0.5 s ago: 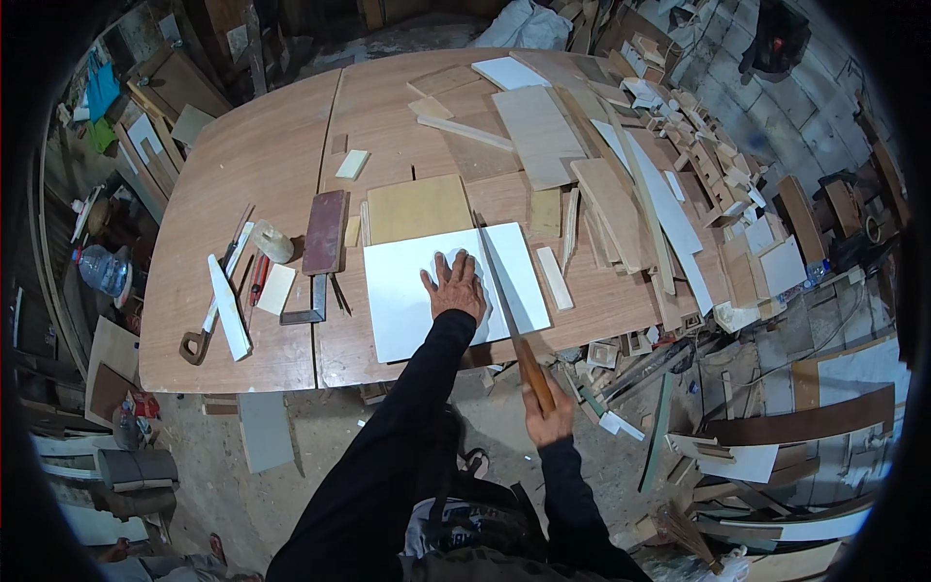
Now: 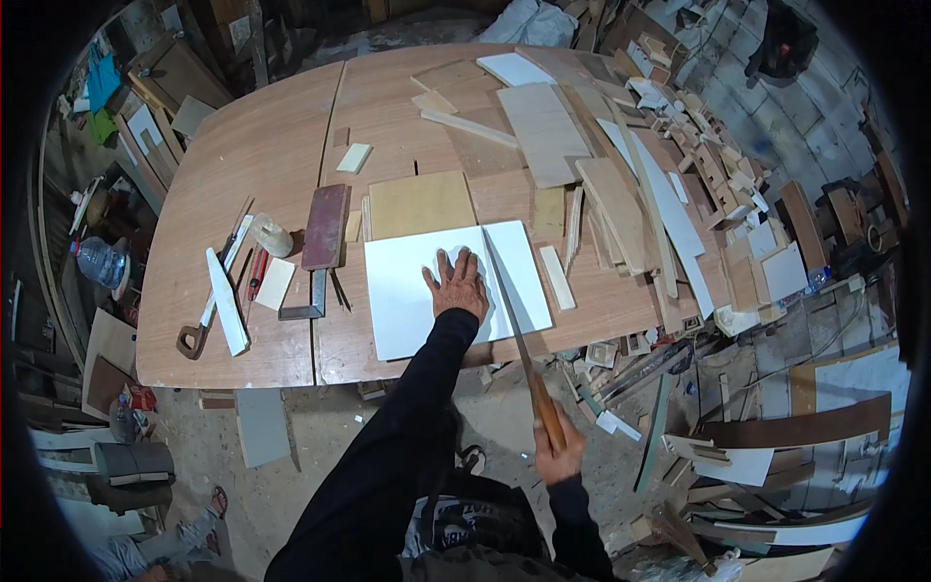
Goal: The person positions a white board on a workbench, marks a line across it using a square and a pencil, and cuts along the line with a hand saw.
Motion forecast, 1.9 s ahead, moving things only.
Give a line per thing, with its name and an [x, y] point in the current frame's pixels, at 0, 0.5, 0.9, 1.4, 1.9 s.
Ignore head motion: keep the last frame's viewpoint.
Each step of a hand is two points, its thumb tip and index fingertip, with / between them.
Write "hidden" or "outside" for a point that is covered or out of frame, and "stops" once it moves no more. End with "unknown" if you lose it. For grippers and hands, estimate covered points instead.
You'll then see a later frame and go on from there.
hand saw with wooden handle: [521, 345] [513, 313] [513, 327] [520, 334] [514, 316]
right hand: [538, 418]/[549, 389] [531, 388]/[541, 361] [531, 402]/[540, 377] [536, 409]/[548, 384] [537, 392]/[547, 365]

